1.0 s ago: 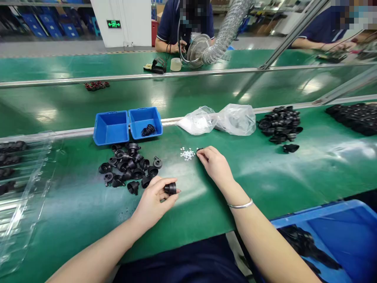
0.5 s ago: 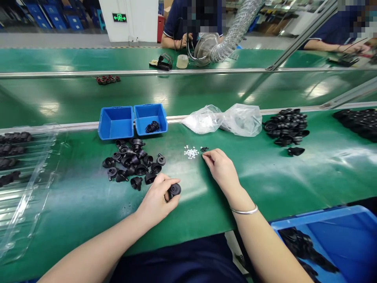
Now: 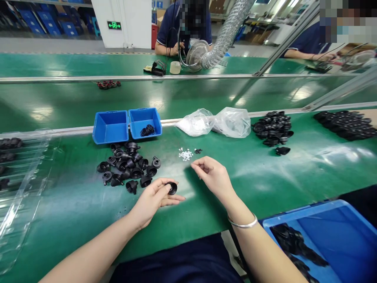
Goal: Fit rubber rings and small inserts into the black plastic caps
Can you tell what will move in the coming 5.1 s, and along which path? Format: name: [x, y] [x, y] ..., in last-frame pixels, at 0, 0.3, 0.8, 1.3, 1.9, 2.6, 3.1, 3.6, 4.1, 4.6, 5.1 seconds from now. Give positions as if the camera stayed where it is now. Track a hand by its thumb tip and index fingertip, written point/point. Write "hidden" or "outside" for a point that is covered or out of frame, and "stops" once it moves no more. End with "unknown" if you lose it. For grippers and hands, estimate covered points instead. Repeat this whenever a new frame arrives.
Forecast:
black plastic cap: [171, 188] [171, 189] [171, 189] [172, 187] [171, 188] [171, 196] [205, 178] [273, 147] stops
black plastic cap: [156, 162] [156, 162] [156, 162] [156, 162] [156, 162] [156, 162] [156, 162] [156, 162] [168, 170] [184, 182] [178, 185]
small black insert: [191, 164] [172, 186] hidden hidden hidden hidden hidden hidden hidden hidden hidden
left hand: [173, 184]/[176, 183] [169, 182]/[175, 182] [170, 183]/[176, 181] [169, 182]/[174, 179] [169, 182]/[175, 179] [179, 193]/[180, 189] [190, 200]/[186, 182] [175, 189]/[178, 170] [163, 168]/[165, 161] [184, 177]/[186, 174] [186, 191]/[186, 179]
right hand: [193, 164]/[193, 167] [176, 187]/[175, 189] [173, 188]/[169, 189] [176, 199]/[166, 186] [176, 199]/[166, 186] [177, 207]/[174, 182] [207, 185]/[209, 174] [230, 158]/[230, 153] [197, 154]/[194, 155] stops

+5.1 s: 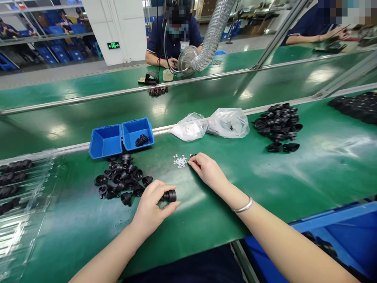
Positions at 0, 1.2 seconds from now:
small black insert: [188, 161] [165, 189]
left hand: [177, 201]/[177, 189] [163, 182]/[174, 181]
right hand: [189, 161]/[190, 165] [172, 194]/[166, 194]

